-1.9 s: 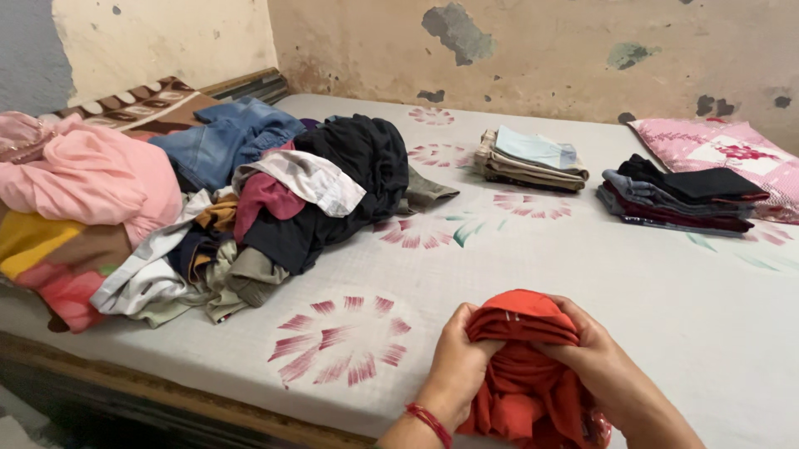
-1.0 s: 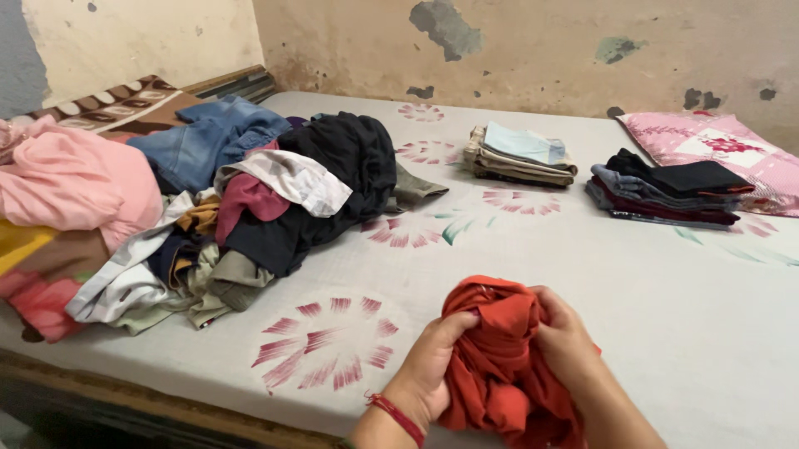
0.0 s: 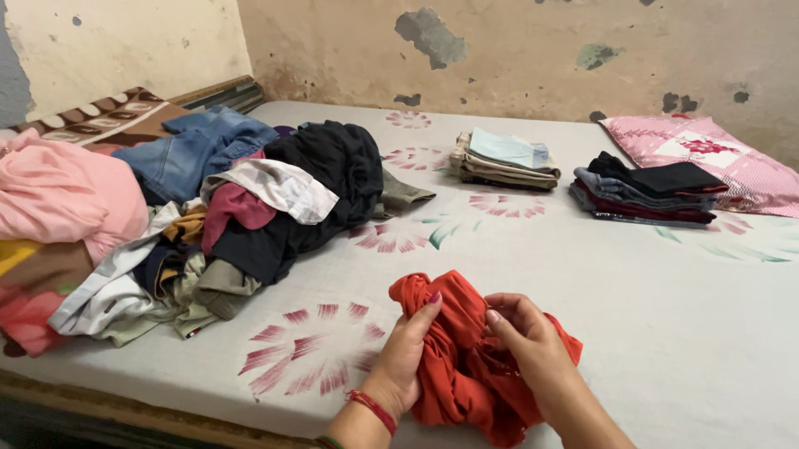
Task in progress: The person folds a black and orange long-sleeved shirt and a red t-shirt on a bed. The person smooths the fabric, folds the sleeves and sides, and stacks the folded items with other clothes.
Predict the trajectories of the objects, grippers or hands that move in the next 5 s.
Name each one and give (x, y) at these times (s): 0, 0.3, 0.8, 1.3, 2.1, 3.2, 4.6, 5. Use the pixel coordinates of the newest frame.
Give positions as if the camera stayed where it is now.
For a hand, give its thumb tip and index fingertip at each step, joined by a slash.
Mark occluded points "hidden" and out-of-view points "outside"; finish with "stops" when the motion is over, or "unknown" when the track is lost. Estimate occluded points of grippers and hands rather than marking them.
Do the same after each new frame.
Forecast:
red-orange long-sleeved shirt: (468, 355) (467, 362) (486, 362) (476, 360) (473, 367) (460, 357) (497, 343) (504, 334)
left hand: (435, 296)/(459, 296) (443, 302)/(459, 299) (451, 315)/(451, 329) (444, 315)/(446, 329) (447, 317)/(450, 326) (404, 290)/(431, 295) (410, 298)/(397, 270) (418, 301)/(409, 280)
right hand: (491, 314)/(485, 305) (501, 312)/(497, 294) (538, 299)/(538, 280) (528, 332)/(516, 325) (486, 352)/(476, 345) (455, 322)/(452, 293) (448, 280)/(424, 262) (453, 283)/(447, 290)

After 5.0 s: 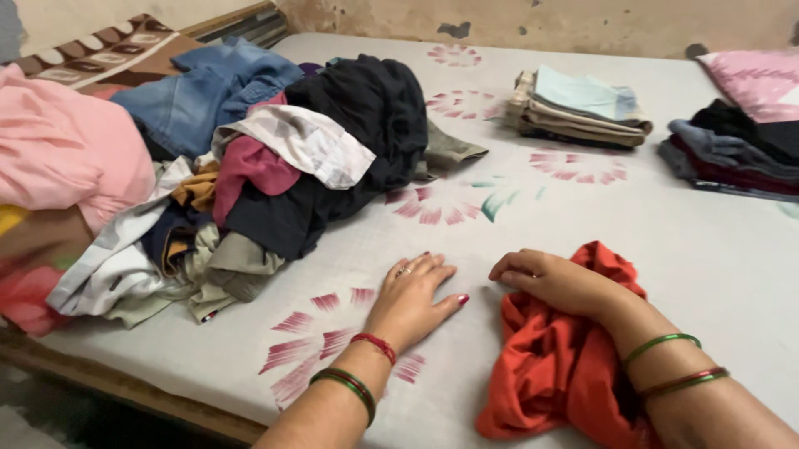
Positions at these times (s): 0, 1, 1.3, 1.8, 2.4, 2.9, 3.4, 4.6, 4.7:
red-orange long-sleeved shirt: (568, 349) (622, 407) (626, 410) (631, 363) (486, 340) (484, 350) (494, 347) (481, 346) (482, 343)
left hand: (460, 300)/(449, 270) (522, 406)/(500, 397) (536, 288)/(537, 275) (483, 373)/(486, 358) (371, 223)/(382, 237) (410, 319)/(385, 323) (385, 364)/(417, 298) (375, 318)/(368, 291) (373, 330)/(370, 294)
right hand: (506, 280)/(496, 285) (593, 334)/(582, 313) (627, 302)/(594, 297) (764, 138)/(747, 153) (601, 302)/(565, 277) (549, 315)/(551, 305) (552, 324)/(563, 310) (576, 319)/(577, 301) (580, 325)/(587, 299)

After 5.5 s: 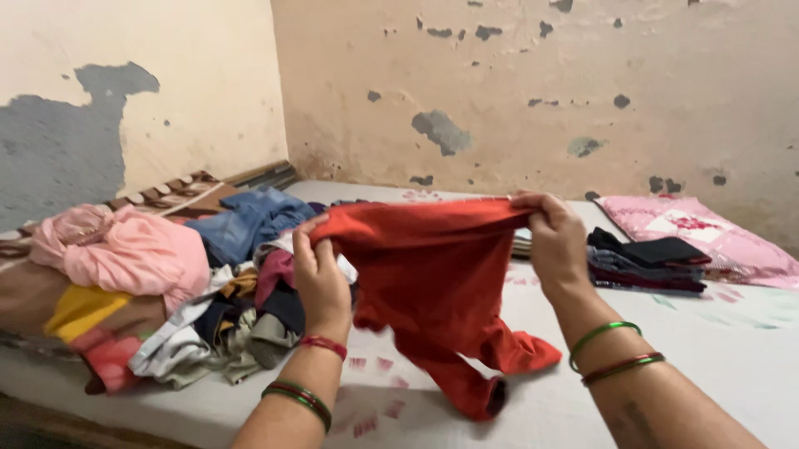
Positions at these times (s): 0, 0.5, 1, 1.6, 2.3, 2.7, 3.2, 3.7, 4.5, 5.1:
red-orange long-sleeved shirt: (434, 281) (343, 252) (471, 301) (512, 383) (507, 369) (505, 367) (525, 350) (529, 356) (523, 357) (514, 366)
left hand: (324, 239)/(327, 221) (271, 142)/(225, 116) (497, 209)/(487, 177) (433, 326)/(427, 318) (404, 275)/(396, 266) (412, 324)/(416, 326) (443, 335)/(438, 328) (460, 335)/(449, 317) (406, 336)/(400, 332) (412, 330)/(409, 331)
right hand: (528, 217)/(512, 206) (411, 180)/(409, 173) (561, 266)/(559, 272) (582, 351)/(582, 345) (514, 326)/(510, 327) (509, 320)/(506, 317) (457, 323)/(452, 326) (462, 323)/(456, 328) (469, 316)/(468, 316) (484, 320)/(479, 321)

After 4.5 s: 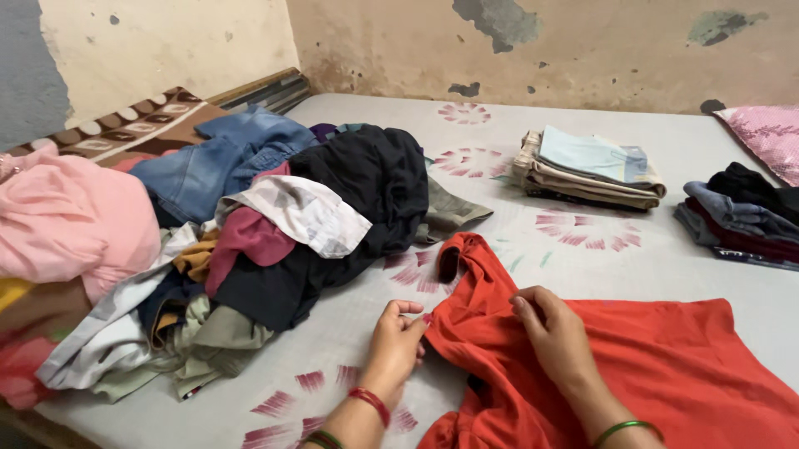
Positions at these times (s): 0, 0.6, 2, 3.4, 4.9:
red-orange long-sleeved shirt: (599, 374) (581, 376) (540, 351) (558, 331) (578, 394)
left hand: (426, 322)/(419, 314) (435, 313)/(432, 314) (428, 262)/(426, 254) (476, 218)/(482, 206) outside
right hand: (519, 303)/(517, 301) (539, 301)/(532, 300) (666, 292)/(660, 281) (663, 280)/(664, 278) outside

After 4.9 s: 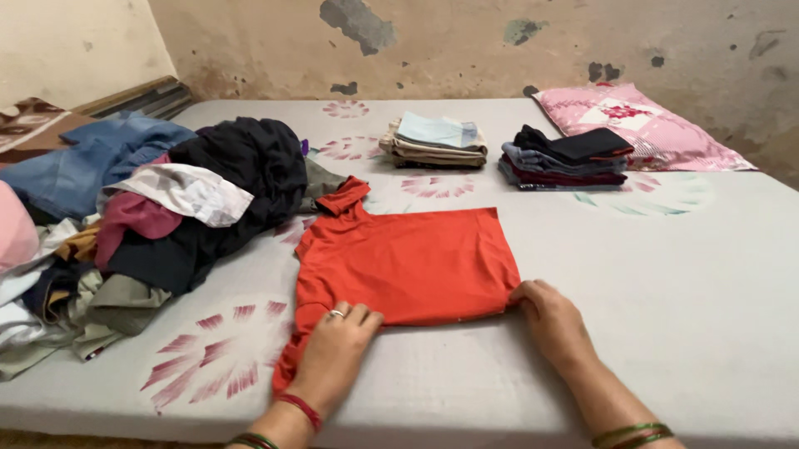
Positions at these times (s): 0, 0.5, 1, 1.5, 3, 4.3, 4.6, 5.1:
red-orange long-sleeved shirt: (402, 268) (404, 292) (404, 295) (426, 283) (419, 275) (405, 292) (398, 298) (397, 298)
left hand: (363, 337)/(376, 317) (348, 370)/(360, 351) (314, 388)/(310, 375) (317, 322)/(322, 313) (298, 301)/(287, 273) (311, 343)/(315, 344) (317, 366)/(336, 359) (304, 379)/(315, 397)
right hand: (526, 303)/(516, 295) (571, 336)/(549, 327) (328, 421)/(323, 374) (412, 307)/(425, 272) (381, 314)/(384, 323) (393, 372)/(402, 352) (366, 384)/(368, 373) (387, 405)/(389, 404)

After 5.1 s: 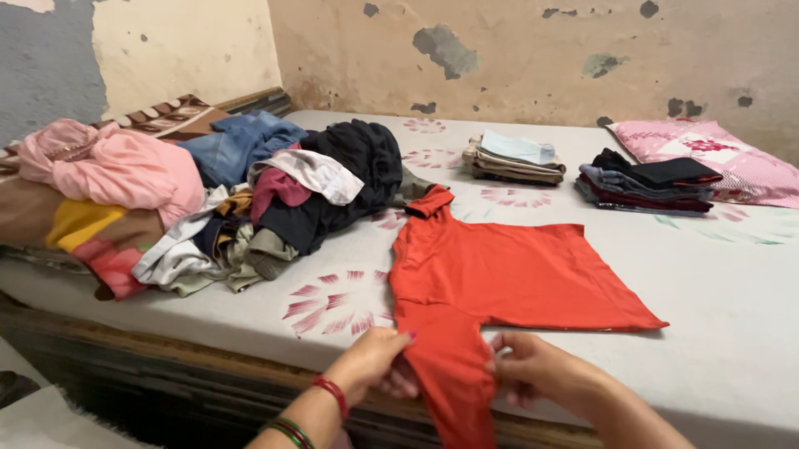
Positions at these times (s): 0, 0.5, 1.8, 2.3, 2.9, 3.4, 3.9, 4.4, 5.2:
red-orange long-sleeved shirt: (499, 277) (498, 281) (501, 294) (472, 284) (480, 289) (486, 288) (491, 293) (475, 292) (475, 292)
left hand: (410, 336)/(415, 354) (387, 286)/(379, 281) (386, 276)/(384, 276) (389, 222)/(379, 221) (400, 225)/(392, 222) (451, 219)/(458, 217) (453, 230)/(453, 216) (460, 240)/(453, 222) (430, 276)/(420, 252)
right hand: (487, 365)/(486, 366) (519, 302)/(523, 310) (414, 236)/(403, 233) (467, 216)/(467, 216) (457, 222)/(460, 218) (550, 230)/(547, 228) (570, 240)/(574, 241) (497, 246)/(519, 228) (504, 272)/(524, 253)

